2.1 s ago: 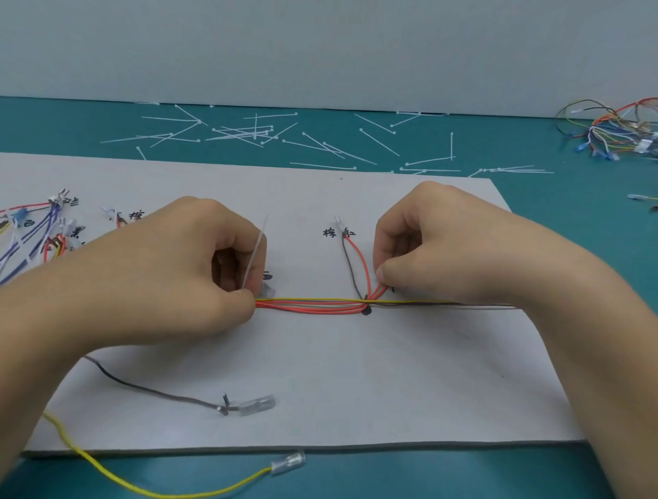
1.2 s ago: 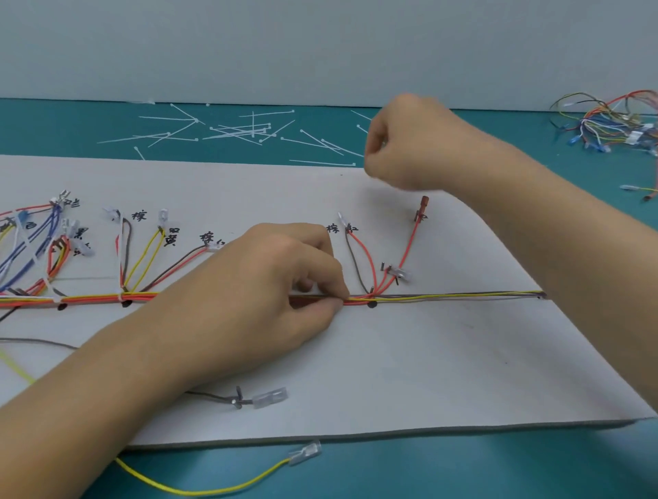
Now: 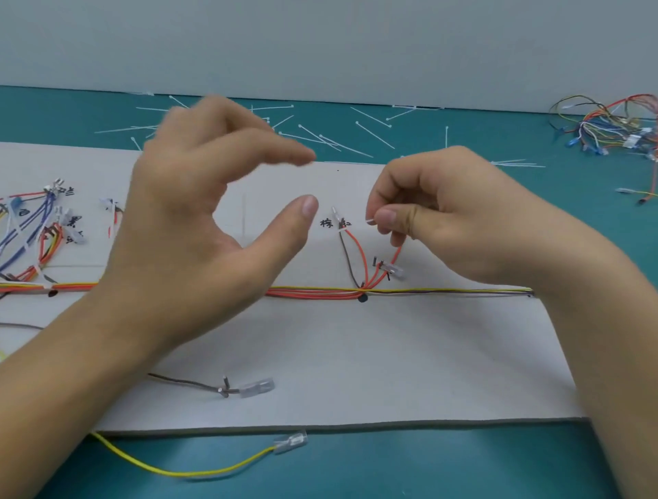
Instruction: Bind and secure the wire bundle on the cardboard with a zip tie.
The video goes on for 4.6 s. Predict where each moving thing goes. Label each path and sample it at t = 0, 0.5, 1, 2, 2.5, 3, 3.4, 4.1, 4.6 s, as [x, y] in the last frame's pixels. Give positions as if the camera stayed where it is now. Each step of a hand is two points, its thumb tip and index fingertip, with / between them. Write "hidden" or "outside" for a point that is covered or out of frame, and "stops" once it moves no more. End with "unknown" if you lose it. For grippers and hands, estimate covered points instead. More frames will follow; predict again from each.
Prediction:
white zip tie: [370, 221] [343, 300] [353, 286] [352, 232] [394, 189] [368, 216] [349, 261] [357, 256] [354, 252]
left hand: [302, 192]/[298, 170] [337, 259]/[335, 280] [360, 274]/[357, 287] [349, 243]/[352, 251] [339, 267]/[345, 263] [346, 292]/[344, 296] [351, 287]/[343, 286] [398, 349]/[363, 324] [393, 341]/[363, 321]
right hand: [379, 213]/[378, 226] [373, 208]/[368, 219] [367, 218]/[354, 221] [382, 206]/[375, 211] [423, 167]/[412, 173] [381, 206]/[373, 212] [356, 232]/[353, 240] [370, 247]/[358, 255] [366, 248]/[354, 257]

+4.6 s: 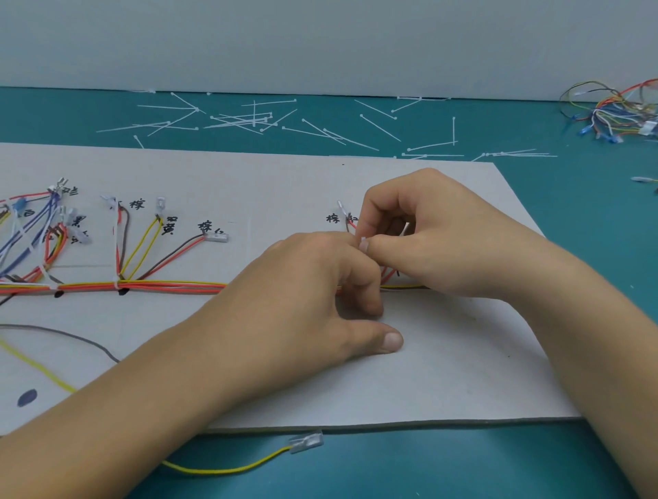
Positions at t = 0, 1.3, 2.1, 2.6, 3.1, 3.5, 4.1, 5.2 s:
white zip tie: [364, 247] hidden [374, 264] [368, 263] [373, 263] [371, 262] stops
left hand: [405, 338]/[373, 318] [381, 266]/[375, 281] [354, 264]/[371, 272] [350, 273]/[369, 276] [356, 265]/[352, 267] [343, 271]/[352, 269] [350, 268]/[350, 256] [357, 268]/[353, 245]
right hand: [374, 243]/[363, 252] [381, 257]/[372, 262] [376, 257]/[378, 262] [384, 255]/[377, 263] [376, 251]/[376, 256] [375, 253]/[375, 253] [373, 264]/[373, 259] [371, 270]/[366, 265]

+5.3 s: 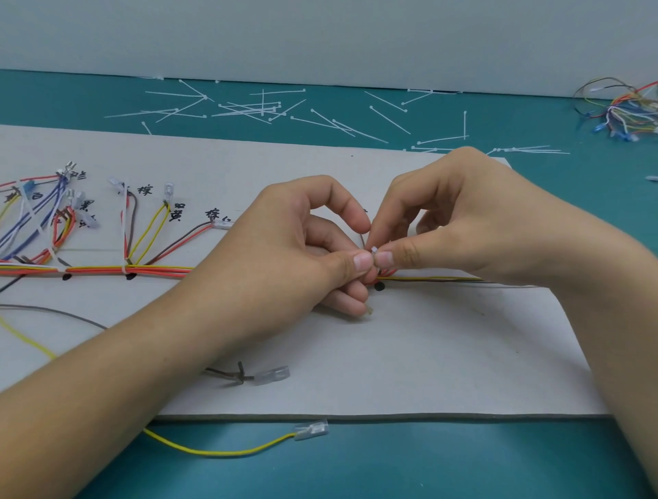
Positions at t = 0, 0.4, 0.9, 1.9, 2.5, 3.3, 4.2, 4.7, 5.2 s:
white zip tie: [374, 254] [373, 261] [368, 264] [378, 265] [377, 264] [384, 240] [384, 246] [381, 250] hidden
left hand: [364, 259]/[362, 236] [359, 261]/[360, 229] [357, 267]/[355, 233] [372, 260]/[354, 239] [375, 258]/[357, 237] [375, 271]/[386, 221] [378, 273]/[388, 212] [374, 279]/[374, 218] [291, 260]/[296, 204]
right hand: [380, 260]/[377, 254] [380, 262]/[377, 259] [373, 266]/[374, 262] [388, 261]/[386, 265] [390, 246]/[386, 255] [400, 202]/[392, 214] [381, 219]/[387, 227] [384, 231]/[393, 244] [370, 274]/[381, 268]

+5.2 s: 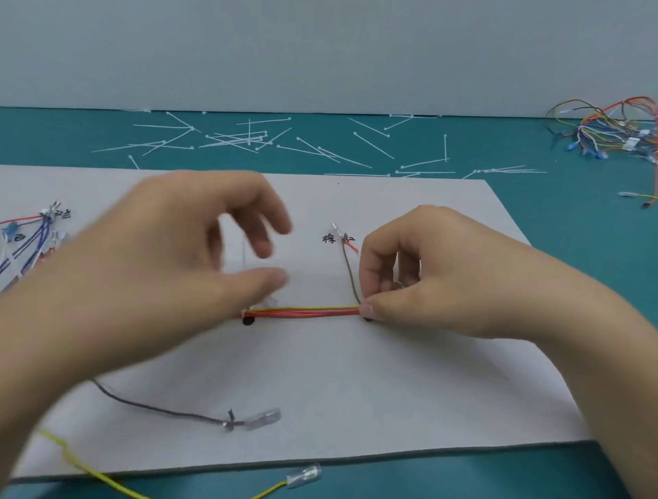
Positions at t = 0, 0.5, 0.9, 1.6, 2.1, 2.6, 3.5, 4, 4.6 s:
cardboard sheet with wire harness: [180, 311] [181, 312] [193, 312] [325, 311] stops
white zip tie: [301, 150] [301, 150] [301, 150] [301, 150] [302, 151] [313, 164] [364, 223] [377, 221] [377, 230]
yellow wire with clear connector: [108, 479] [108, 479] [108, 479] [108, 479] [108, 479] [108, 479] outside [337, 382] [403, 389]
left hand: [280, 298]/[283, 241] [212, 331]/[247, 269] [230, 317]/[267, 248] [305, 327]/[318, 302] [261, 333]/[278, 313] [304, 409]/[328, 383] outside [376, 389]/[368, 407] [417, 393]/[429, 399]
right hand: [359, 306]/[370, 299] [345, 301]/[381, 300] [364, 304]/[400, 301] [368, 153]/[368, 152] [321, 147]/[319, 141] [330, 89]/[322, 87] [358, 167]/[357, 169] [370, 161]/[369, 163] [365, 166]/[366, 167]

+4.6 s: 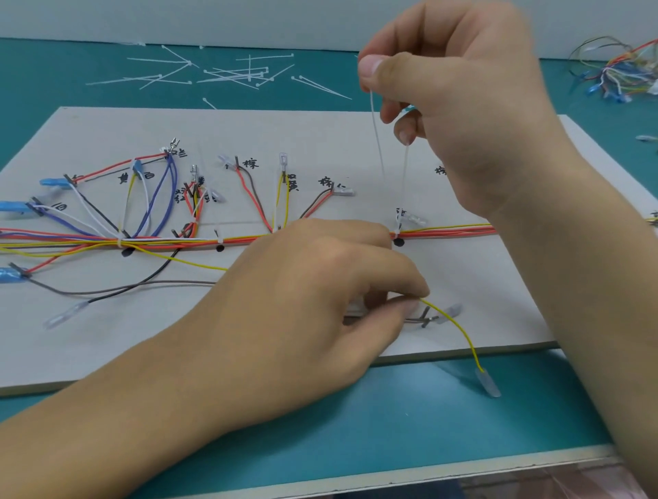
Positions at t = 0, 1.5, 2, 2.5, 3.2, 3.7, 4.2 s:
cardboard sheet with wire harness: [327, 236] [327, 236] [327, 236] [327, 236] [326, 235] [371, 225] [369, 227]
white zip tie: [376, 134] [334, 94] [285, 242] [298, 259] [289, 271] [336, 251] hidden
yellow wire with clear connector: [396, 295] [282, 329] [269, 325] [253, 320] [253, 320] [253, 320] [365, 292]
left hand: [409, 297]/[420, 304] [279, 352]/[285, 349] unknown
right hand: [367, 73]/[368, 72] [348, 65]/[348, 65] [290, 198]/[279, 189] [297, 212]/[275, 214] [289, 221]/[271, 224] [334, 211]/[324, 211] [339, 215]/[335, 206]

